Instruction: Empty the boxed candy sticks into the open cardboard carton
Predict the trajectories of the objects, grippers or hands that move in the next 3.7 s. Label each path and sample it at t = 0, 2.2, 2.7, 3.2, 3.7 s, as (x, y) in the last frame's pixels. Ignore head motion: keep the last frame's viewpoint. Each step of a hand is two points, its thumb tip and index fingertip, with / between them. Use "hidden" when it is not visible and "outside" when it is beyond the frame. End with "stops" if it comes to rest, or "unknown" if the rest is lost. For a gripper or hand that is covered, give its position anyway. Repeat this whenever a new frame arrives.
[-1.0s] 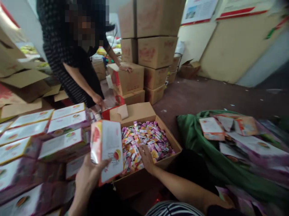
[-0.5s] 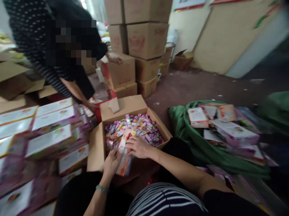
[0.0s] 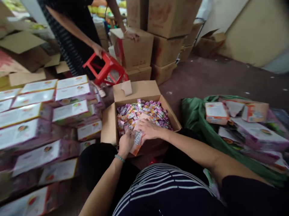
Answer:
orange and white candy box: (138, 136) (137, 108) (139, 103) (135, 105) (141, 106)
left hand: (133, 132)/(133, 135) (120, 103)/(127, 103) (119, 103)/(126, 101) unknown
right hand: (139, 140)/(138, 132) (147, 103)/(147, 104) (144, 113)/(154, 103) (150, 111)/(156, 95) unknown

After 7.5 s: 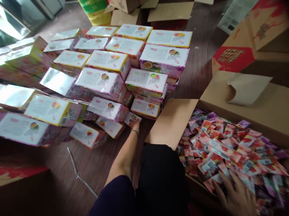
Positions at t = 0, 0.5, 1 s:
purple and white candy box: (107, 109) (102, 111) (101, 140)
left hand: (138, 119)/(129, 120) (117, 99)/(118, 105) (109, 131)/(106, 130)

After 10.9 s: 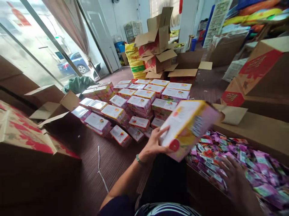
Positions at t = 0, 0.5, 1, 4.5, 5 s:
yellow and pink grapefruit candy box: (190, 128) (264, 170) (237, 143) (240, 124) (253, 139)
left hand: (174, 153)/(172, 129) (273, 182)/(269, 141) unknown

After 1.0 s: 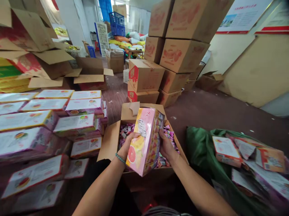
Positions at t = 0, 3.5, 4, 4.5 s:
yellow and pink grapefruit candy box: (145, 140) (142, 122) (150, 130) (156, 119)
right hand: (159, 130)/(151, 130) (158, 133)/(156, 129) (161, 140)/(162, 128) (167, 132)/(172, 121)

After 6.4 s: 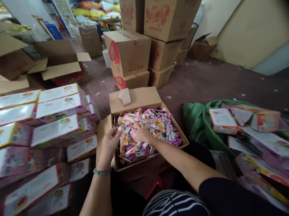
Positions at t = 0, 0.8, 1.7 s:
green and white candy box: (59, 131) (59, 131) (63, 139)
left hand: (123, 129)/(121, 129) (109, 126)/(112, 127) (84, 136)/(85, 135)
right hand: (133, 139)/(132, 130) (140, 125)/(140, 123) (71, 140)/(77, 125)

